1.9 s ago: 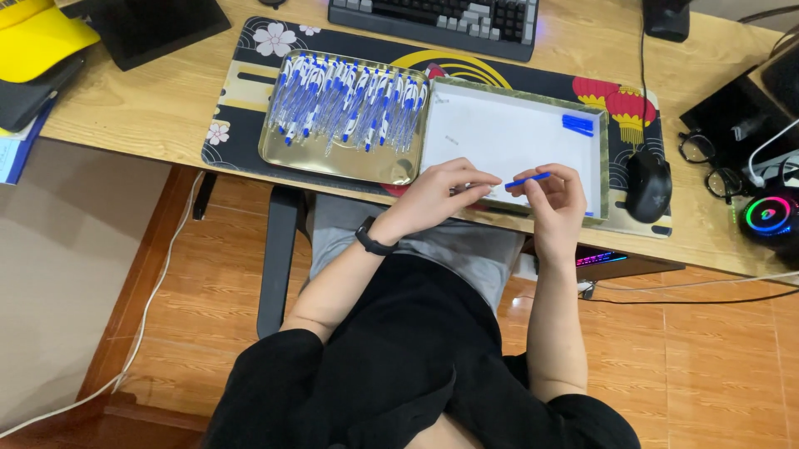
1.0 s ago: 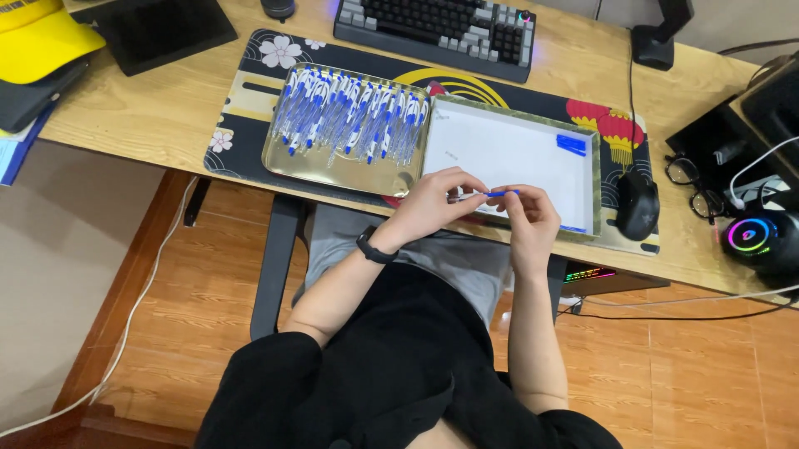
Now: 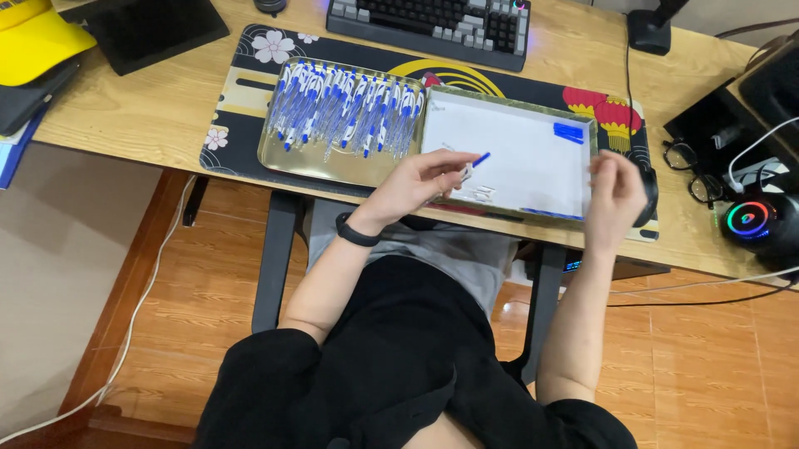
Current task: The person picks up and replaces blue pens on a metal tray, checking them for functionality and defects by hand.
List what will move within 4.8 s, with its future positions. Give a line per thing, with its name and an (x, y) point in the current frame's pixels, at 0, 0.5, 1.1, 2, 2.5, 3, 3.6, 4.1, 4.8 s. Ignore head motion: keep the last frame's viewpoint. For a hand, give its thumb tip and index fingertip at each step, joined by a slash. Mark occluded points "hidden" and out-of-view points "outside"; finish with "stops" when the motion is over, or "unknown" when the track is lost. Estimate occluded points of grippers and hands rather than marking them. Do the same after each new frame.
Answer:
clear pen with white clip: (457, 181) (427, 165) (436, 168) (446, 174) (441, 176) (439, 176) (434, 183) stops
blue pen plunger: (481, 160) (409, 122) (408, 131) (408, 136) (408, 139) (414, 131) hidden hidden hidden
black wired computer mouse: (645, 193) (636, 177) (634, 177) stops
left hand: (463, 175)/(477, 156) (417, 148)/(406, 110) (416, 148)/(410, 126) (423, 151)/(431, 130) (423, 155)/(425, 145) (421, 151)/(419, 119) (419, 155)/(424, 136) (424, 157)/(424, 123) (421, 153)/(432, 140)
right hand: (610, 164)/(602, 152) (636, 165)/(648, 159) (627, 169)/(645, 161) (626, 167)/(640, 156) (626, 168)/(641, 157) (626, 168)/(644, 162) (625, 167)/(641, 156) (624, 169)/(645, 160) (625, 168)/(645, 161)

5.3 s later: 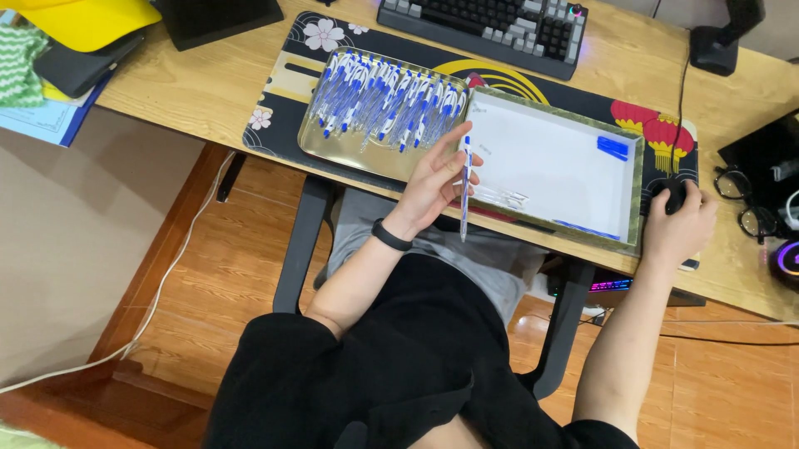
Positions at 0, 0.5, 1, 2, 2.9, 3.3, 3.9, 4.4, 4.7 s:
clear pen barrel with white clip: (499, 192) (499, 192) (499, 192) (499, 192) (499, 192) (505, 188) (505, 182) (501, 135) (488, 135)
left hand: (464, 157)/(471, 126) (462, 157)/(464, 146) (456, 145)/(463, 127) (448, 82)/(439, 63) (504, 199)/(507, 190) (507, 197)/(507, 192) (510, 186)/(513, 186) (484, 124)/(485, 137) (469, 128)/(470, 141)

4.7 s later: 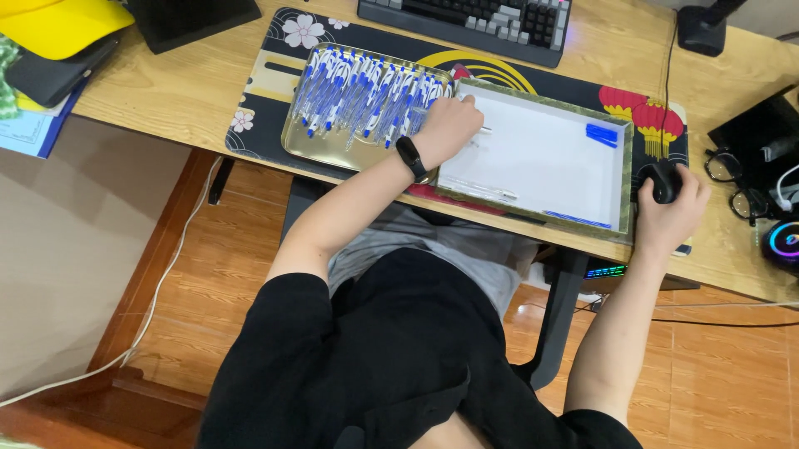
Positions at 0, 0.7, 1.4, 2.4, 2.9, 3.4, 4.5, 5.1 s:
clear pen barrel with white clip: (477, 128) (475, 129) (437, 87) (431, 169) (454, 187) (467, 202) (473, 204) (465, 196)
small metal spring: (476, 143) (476, 143) (476, 143) (480, 170) (483, 187) hidden hidden hidden
left hand: (457, 121)/(459, 134) (453, 121)/(455, 138) (460, 84)/(469, 76) (439, 174)/(447, 159) (457, 190)/(473, 176) (467, 202)/(485, 198) (484, 208)/(495, 197) (478, 203)/(490, 192)
right hand: (652, 181)/(677, 167) (653, 184)/(680, 172) (664, 204)/(697, 176) (483, 148)/(484, 149) (492, 188)/(489, 178) (494, 201)/(489, 195) (582, 216)/(583, 220) (582, 223)/(581, 226)

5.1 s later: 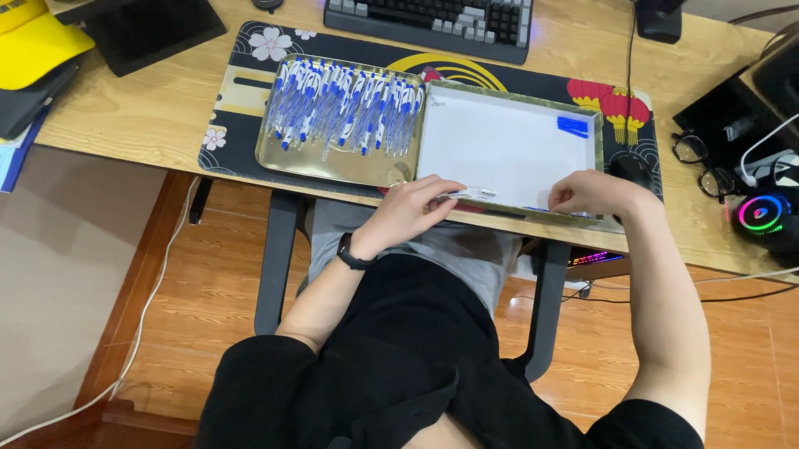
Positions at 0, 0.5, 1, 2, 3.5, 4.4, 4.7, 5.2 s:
clear pen barrel with white clip: (439, 197) (434, 190) (434, 198) (433, 213) (441, 213) (440, 213) (438, 211) (423, 194)
thin blue ink refill: (556, 211) (546, 179) (523, 191) (497, 215) hidden hidden hidden hidden
black wired computer mouse: (630, 176) (630, 176) (630, 176) (630, 176) (644, 179) (649, 184) (624, 185) (616, 186)
left hand: (453, 203)/(464, 191) (446, 196)/(456, 182) (450, 202)/(463, 181) (457, 215)/(463, 211) (462, 221)/(475, 203) (462, 220)/(470, 213) (457, 215)/(468, 207) (438, 199)/(450, 195)
right hand: (557, 214)/(557, 217) (551, 184)/(543, 179) (521, 203)/(511, 179) (541, 195)/(491, 216) (633, 183)/(655, 167) (639, 191)/(662, 176) (616, 186)/(635, 171) (609, 190)/(626, 170)

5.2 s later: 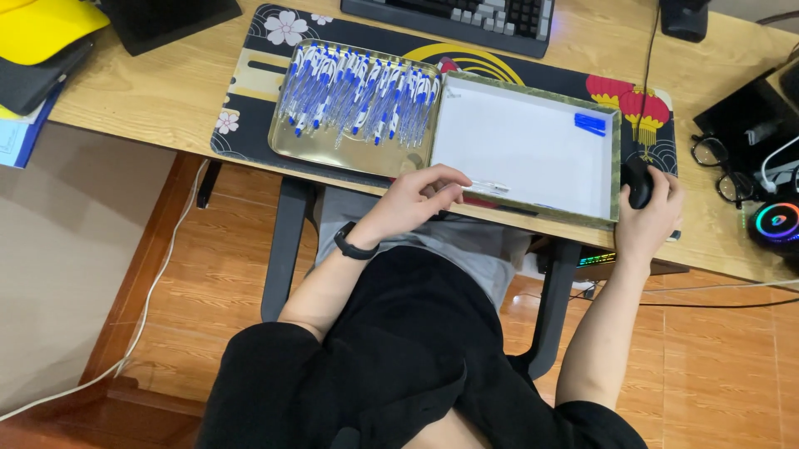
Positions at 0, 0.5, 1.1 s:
left hand: (457, 191)/(469, 187) (457, 192)/(469, 188) (418, 145)/(421, 141)
right hand: (629, 189)/(648, 169) (641, 187)/(641, 173) (591, 144)/(591, 135)

